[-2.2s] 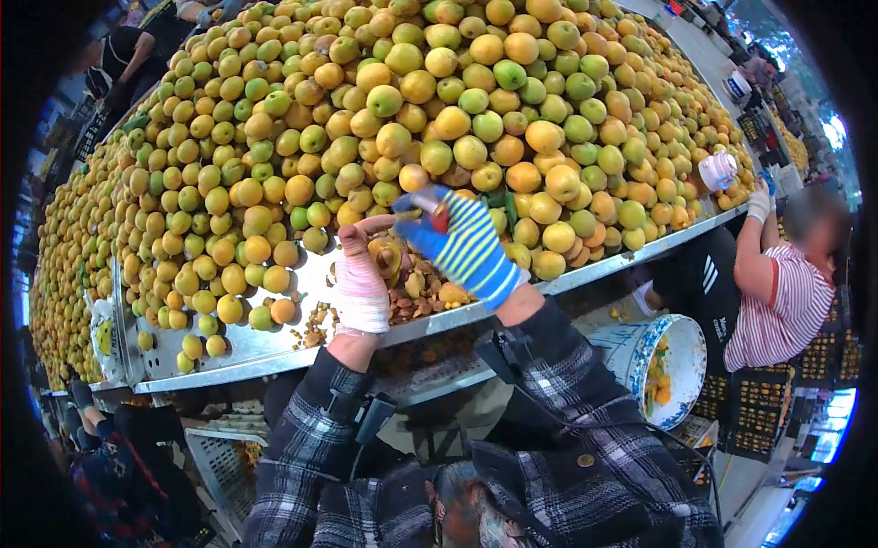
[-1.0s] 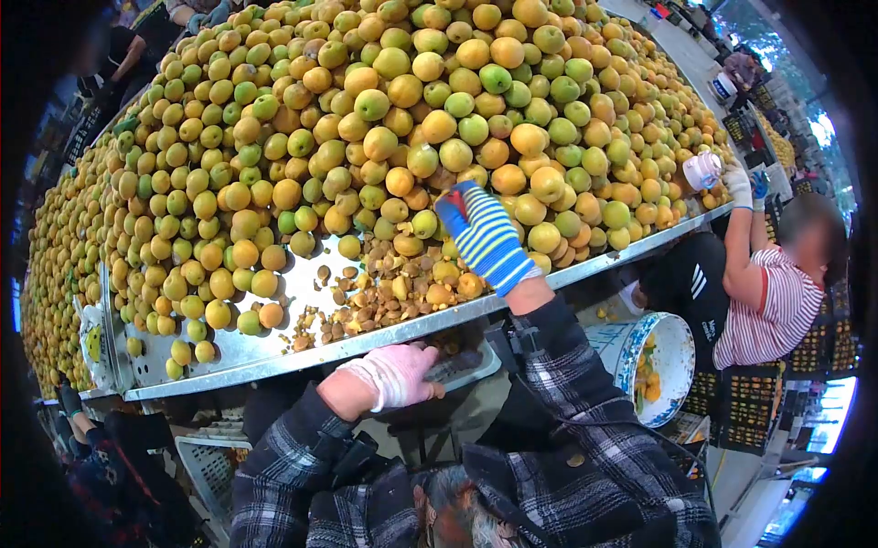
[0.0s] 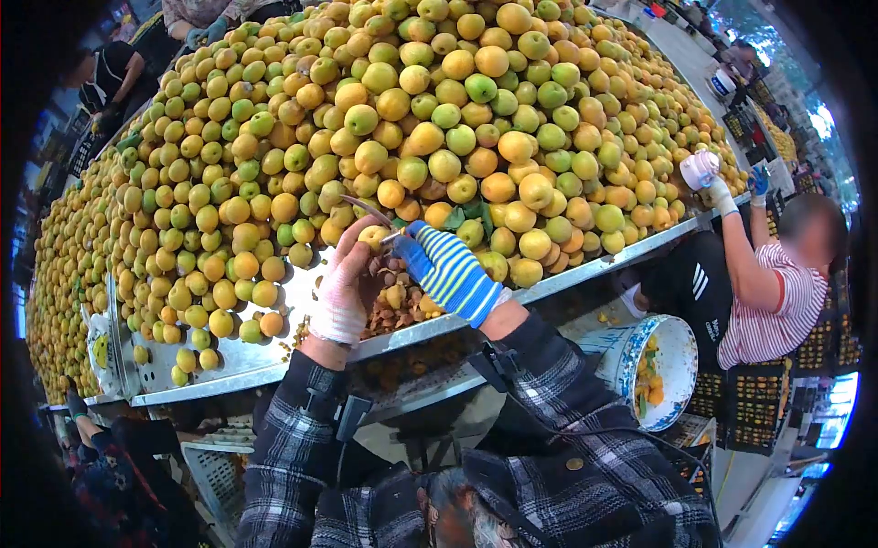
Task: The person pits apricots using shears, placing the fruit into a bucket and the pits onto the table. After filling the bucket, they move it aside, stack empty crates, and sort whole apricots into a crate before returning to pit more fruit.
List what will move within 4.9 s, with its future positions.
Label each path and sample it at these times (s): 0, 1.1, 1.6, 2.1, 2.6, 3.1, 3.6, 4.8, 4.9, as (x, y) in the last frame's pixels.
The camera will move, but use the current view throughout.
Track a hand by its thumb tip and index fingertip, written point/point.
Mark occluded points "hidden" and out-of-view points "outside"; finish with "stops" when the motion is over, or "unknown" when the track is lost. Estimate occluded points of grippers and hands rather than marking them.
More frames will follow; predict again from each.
curved knife with red handle: (387, 226) (379, 240) (373, 256) (400, 244) (387, 261) (377, 254) (378, 256) (445, 196) (422, 217)
yellow apricot: (373, 240) (365, 260) (350, 246) (367, 245) (360, 254) (349, 257) (354, 253) (375, 260) (361, 251)
left hand: (366, 244)/(379, 221) (348, 246)/(367, 248) (315, 234)/(355, 235) (340, 236)/(366, 225) (350, 247)/(366, 238) (358, 250)/(368, 232) (367, 246)/(370, 235) (370, 254)/(377, 222) (348, 247)/(360, 214)
right hand: (396, 241)/(403, 245) (379, 257)/(386, 269) (381, 267)/(380, 284) (401, 285)/(401, 271) (390, 281)/(392, 279) (380, 277)/(398, 269) (384, 277)/(400, 267) (415, 224)/(425, 223) (405, 240)/(416, 233)

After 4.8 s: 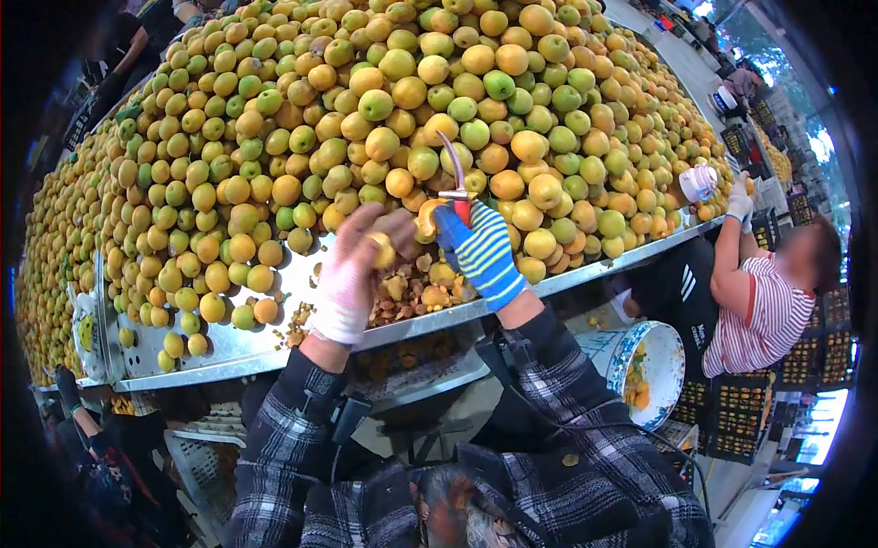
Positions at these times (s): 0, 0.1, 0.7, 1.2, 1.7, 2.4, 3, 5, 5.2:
curved knife with red handle: (458, 189) (433, 209) (501, 193) (514, 195) (502, 191) (485, 164) (506, 170) hidden (639, 325)
yellow apricot: (384, 249) (370, 239) (405, 277) (426, 284) (414, 265) (432, 366) hidden hidden hidden
left hand: (383, 243)/(389, 210) (361, 234)/(372, 201) (373, 240)/(412, 262) (403, 249)/(428, 262) (381, 237)/(410, 245) (433, 380)/(439, 361) (437, 235)/(422, 213) unknown
right hand: (428, 216)/(435, 215) (415, 231)/(425, 225) (460, 194)/(454, 208) (461, 199)/(451, 198) (479, 172)/(472, 218) (454, 166)/(460, 181) (476, 174)/(481, 189) unknown

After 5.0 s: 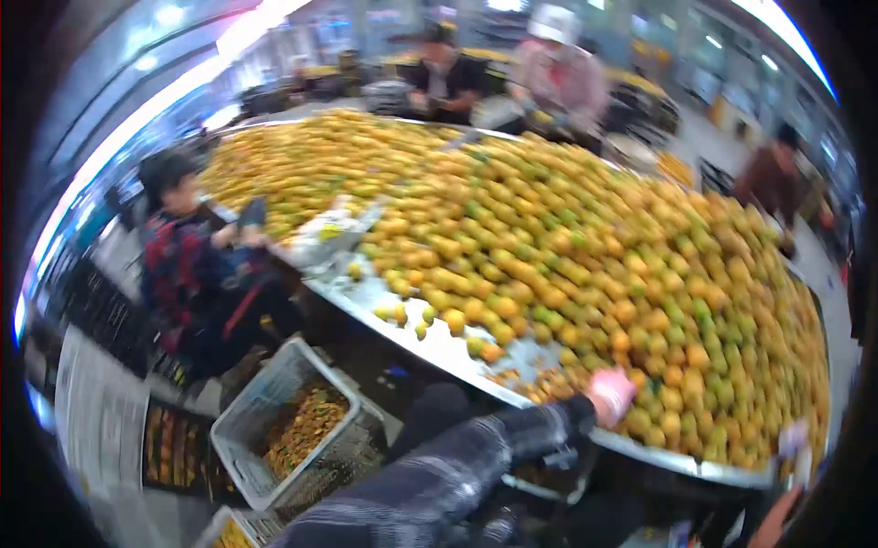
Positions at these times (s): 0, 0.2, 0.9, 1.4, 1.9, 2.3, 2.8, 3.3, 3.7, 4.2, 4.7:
curved knife with red handle: hidden (687, 531) (707, 531) (683, 510) outside outside outside outside hidden outside hidden
yellow-green apricot: hidden hidden (644, 387) (683, 499) outside outside outside outside hidden outside outside

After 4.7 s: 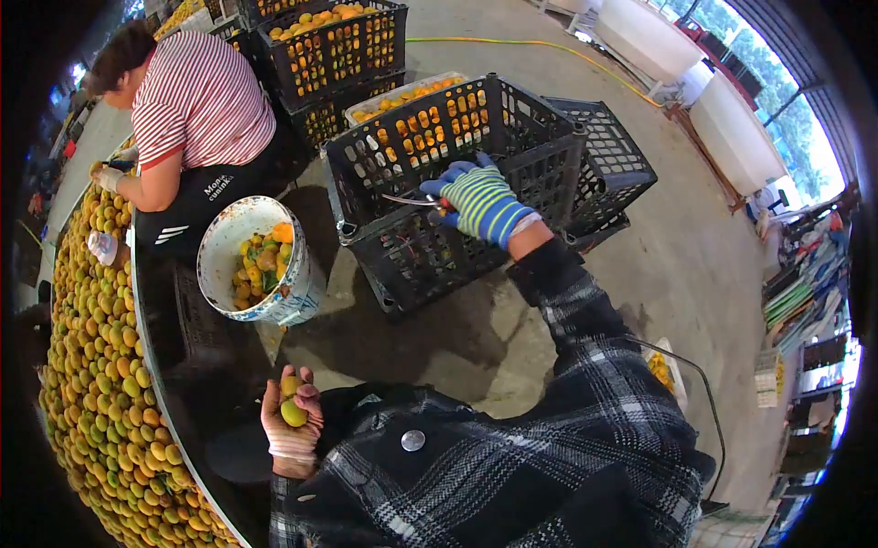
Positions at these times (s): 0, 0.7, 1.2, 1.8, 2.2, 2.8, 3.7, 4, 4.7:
curved knife with red handle: (431, 203) (520, 17) (650, 47) (639, 82) (622, 70) (498, 162) (327, 315) (371, 269) (363, 257)
small greenish apricot: (291, 388) (280, 365) (286, 354) (293, 357) (298, 359) (293, 364) (279, 368) (303, 324) hidden
yellow-green apricot: (294, 411) (285, 390) (292, 380) (298, 382) (303, 384) (299, 386) (286, 390) (315, 337) hidden
empty black plastic crate: (453, 185) (464, 119) (602, 78) (623, 114) (599, 91) stops
black crate with green apricots: hidden (442, 225) (442, 225) (442, 225) (442, 225) (442, 225) (406, 248) stops
translucent plastic bag: hidden (398, 259) (398, 259) (398, 259) (398, 259) (398, 259) (398, 259) (398, 259) (355, 283)
left hand: (269, 380)/(287, 368) (260, 358)/(275, 346) (266, 346)/(283, 333) unknown
right hand: (441, 211)/(437, 190) (508, 26)/(524, 22) (644, 48)/(655, 43) (639, 83)/(651, 70) (616, 73)/(623, 59) (538, 111)/(542, 115) (328, 321)/(338, 315) (367, 271)/(381, 270) (360, 264)/(371, 256)

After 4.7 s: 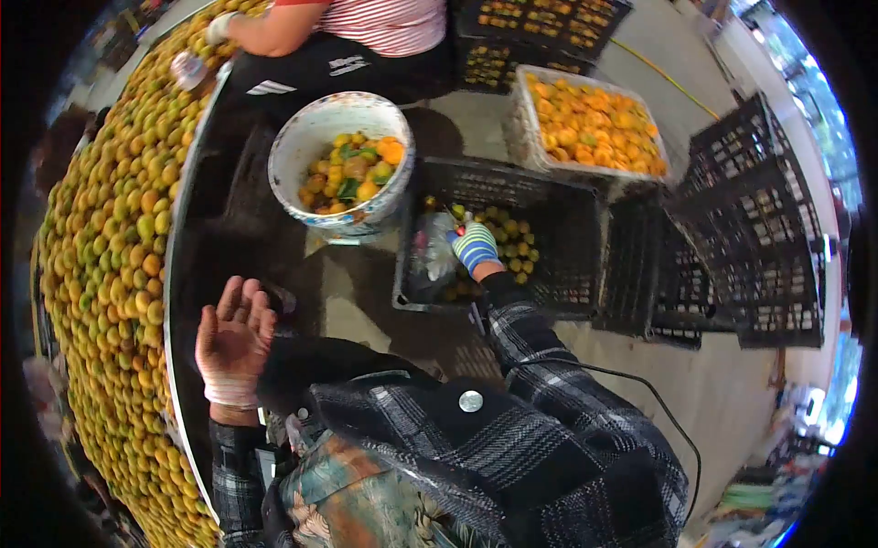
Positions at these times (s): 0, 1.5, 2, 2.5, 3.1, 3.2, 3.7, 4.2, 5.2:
curved knife with red handle: (460, 227) (151, 329) outside (123, 475) (119, 443) (117, 438) (149, 422) (152, 438) (128, 409)
orange apricot: hidden (186, 463) (186, 463) (186, 463) (186, 463) (186, 463) (186, 463) (187, 461) (142, 413)
translucent plastic bag: (436, 249) (152, 446) outside (262, 538) (286, 497) (281, 494) (254, 493) hidden hidden
left hand: (209, 309)/(239, 280) (190, 485)/(133, 463) outside outside/(267, 547) (276, 494)/(278, 489) (270, 488)/(272, 483) (252, 485)/(259, 484) (184, 469)/(180, 472) (126, 423)/(131, 409)
right hand: (453, 233)/(467, 230) (172, 356)/(157, 328) outside (136, 481)/(138, 479) (131, 449)/(133, 443) (130, 445)/(131, 438) (155, 429)/(155, 423) (156, 445)/(151, 434) (131, 412)/(133, 404)

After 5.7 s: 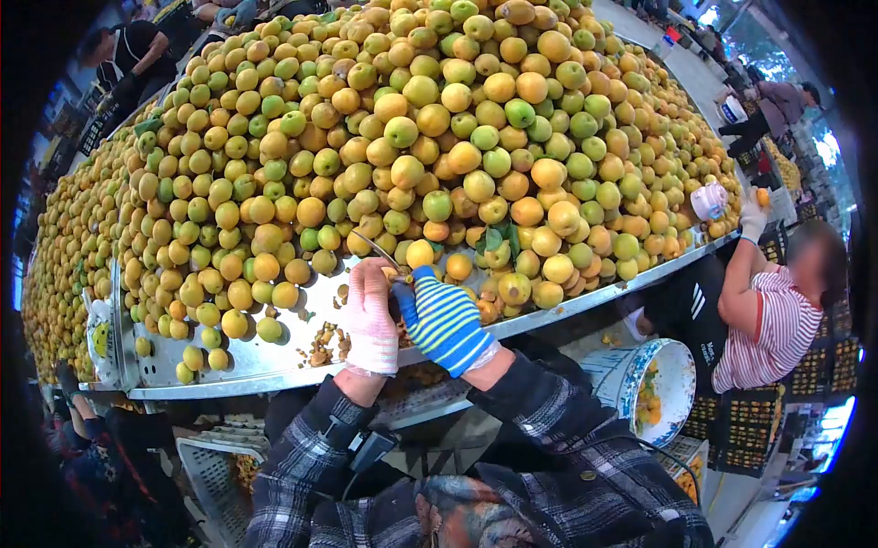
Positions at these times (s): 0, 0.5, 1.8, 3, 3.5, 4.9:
curved knife with red handle: (399, 271) (394, 270) (400, 269) (416, 289) (429, 255) (523, 222)
orange apricot: (388, 275) (371, 267) (377, 260) (346, 266) (410, 272) (441, 303)
left hand: (372, 269)/(387, 267) (345, 255)/(372, 245) (387, 272)/(363, 233) (338, 265)/(339, 247) (395, 284)/(398, 258) (430, 278)/(444, 285)
right hand: (397, 290)/(416, 284) (400, 275)/(390, 291) (403, 291)/(421, 284) (412, 304)/(430, 291) (420, 275)/(432, 253) (486, 213)/(476, 225)

